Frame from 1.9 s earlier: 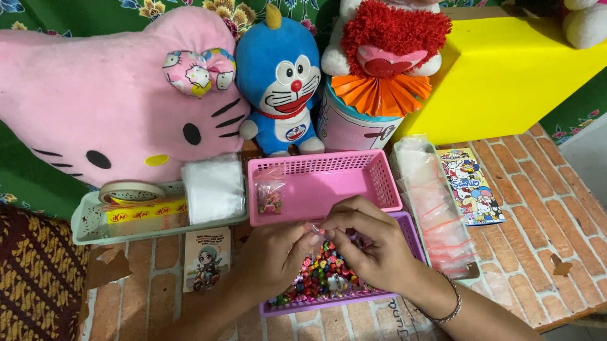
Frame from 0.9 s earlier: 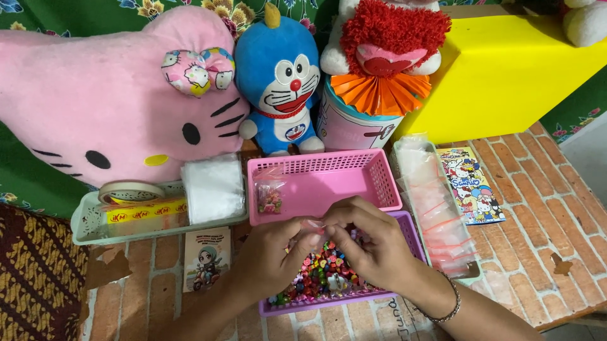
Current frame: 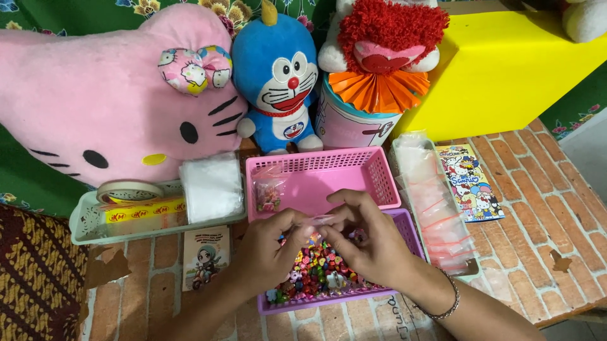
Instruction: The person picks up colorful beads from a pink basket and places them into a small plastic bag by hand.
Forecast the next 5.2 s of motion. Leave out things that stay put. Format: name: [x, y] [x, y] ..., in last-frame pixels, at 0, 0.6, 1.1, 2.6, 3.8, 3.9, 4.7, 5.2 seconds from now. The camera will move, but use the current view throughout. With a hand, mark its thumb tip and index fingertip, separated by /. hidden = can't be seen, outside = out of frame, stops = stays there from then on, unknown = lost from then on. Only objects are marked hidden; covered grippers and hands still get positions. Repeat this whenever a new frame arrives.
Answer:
small clear zip bag with beads: [313, 231] [303, 219] stops
left hand: [311, 230]/[317, 226] [297, 217]/[308, 212] [297, 218]/[305, 222] [295, 218]/[304, 221] [294, 216]/[300, 224] [294, 216]/[302, 223] [294, 216]/[291, 230] [294, 216]/[302, 221]
right hand: [321, 235]/[329, 202] [318, 246]/[320, 242] [314, 261]/[308, 247] [321, 274]/[324, 273] [317, 248]/[310, 237] [321, 245]/[308, 231] [330, 250]/[303, 241] [315, 244]/[311, 237]

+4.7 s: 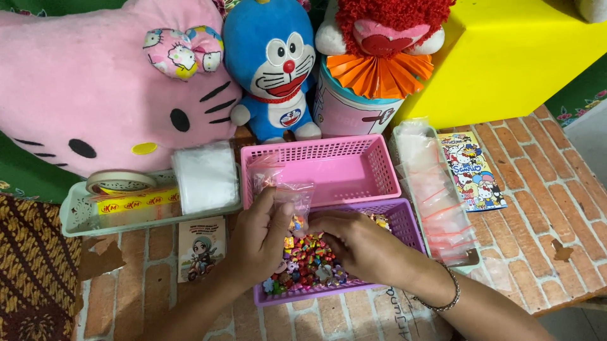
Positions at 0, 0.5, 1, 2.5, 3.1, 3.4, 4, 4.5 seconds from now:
left hand: [289, 208]/[287, 223] [290, 208]/[299, 213] [288, 207]/[296, 207] [288, 207]/[297, 200] [289, 208]/[294, 216] [298, 214]/[303, 215] [302, 220]/[307, 223] [294, 214]/[304, 219]
right hand: [327, 242]/[300, 233] [312, 236]/[308, 230] [314, 238]/[297, 228] [320, 225]/[313, 208] [318, 226]/[315, 213] [321, 225]/[316, 215] [326, 222]/[321, 217] [320, 226]/[322, 214]

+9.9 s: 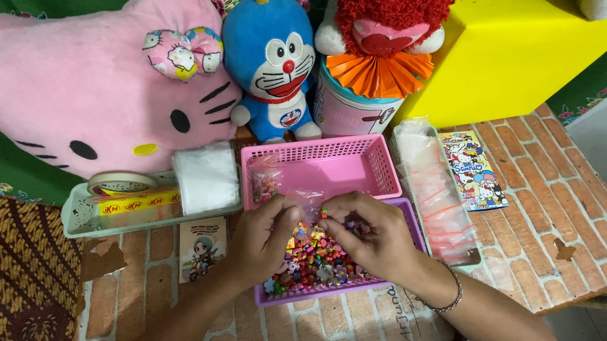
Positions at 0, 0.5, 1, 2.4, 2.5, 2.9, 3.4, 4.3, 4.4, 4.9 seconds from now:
small clear zip bag with beads: [305, 212] [306, 210] [304, 213] [314, 225] [315, 225] [314, 225] [314, 223] stops
left hand: [296, 214]/[304, 221] [301, 217]/[306, 219] [298, 216]/[305, 223] [310, 228]/[328, 224] [311, 229]/[311, 241] [315, 228]/[305, 245] [308, 223]/[310, 235] [308, 222]/[322, 214] stops
right hand: [322, 225]/[326, 213] [323, 225]/[323, 208] [327, 219]/[320, 207] [332, 219]/[332, 213] [331, 219]/[331, 213] [323, 225]/[322, 214] [317, 233]/[307, 213] [322, 222]/[313, 217] [321, 223]/[322, 217] [324, 218]/[322, 211]

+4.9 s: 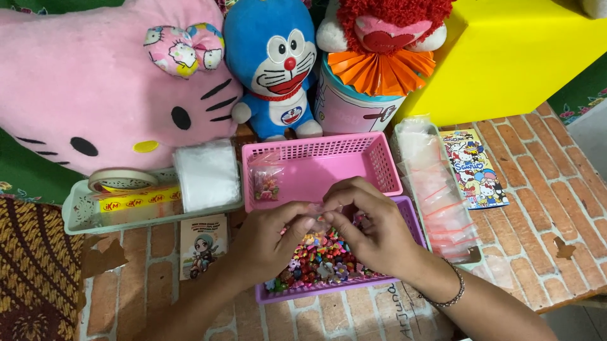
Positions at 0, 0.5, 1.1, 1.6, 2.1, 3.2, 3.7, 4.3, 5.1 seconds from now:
small clear zip bag with beads: [320, 221] [319, 224] [314, 214] [314, 215] [318, 219] [305, 211] stops
left hand: [312, 222]/[322, 210] [316, 227]/[329, 216] [306, 216]/[314, 220] [306, 217]/[323, 207] [314, 224]/[322, 221] [293, 204]/[299, 221] [296, 210]/[302, 219] [298, 210]/[307, 215] [298, 210]/[297, 224]
right hand: [325, 216]/[323, 209] [327, 217]/[318, 210] [324, 218]/[327, 206] [320, 219]/[319, 221] [323, 216]/[322, 221] [317, 225]/[313, 221] [324, 235]/[320, 232] [339, 251]/[309, 233] [324, 250]/[310, 234]

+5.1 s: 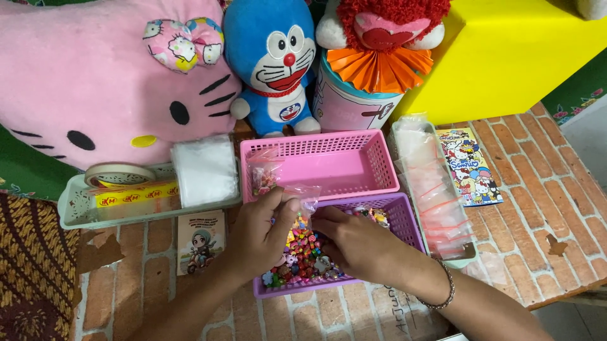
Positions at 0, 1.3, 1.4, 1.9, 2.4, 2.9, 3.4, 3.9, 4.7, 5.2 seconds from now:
small orange bead: hidden hidden hidden hidden [319, 229] [319, 224] [315, 221] [318, 214] hidden hidden
left hand: [296, 205]/[295, 220] [300, 208]/[297, 223] [301, 208]/[302, 220] [293, 200]/[302, 213] [294, 199]/[301, 215] [294, 199]/[299, 218] [290, 199]/[295, 215] [290, 199]/[296, 205] [305, 208]/[309, 193] [304, 211]/[310, 199]
right hand: [322, 246]/[308, 230] [321, 266]/[324, 256] [327, 264]/[328, 256] [324, 233]/[308, 231] [315, 237]/[310, 228] [314, 228]/[308, 222] [309, 226]/[302, 217] [314, 220]/[311, 212] [317, 215]/[309, 211] [318, 217]/[314, 216]

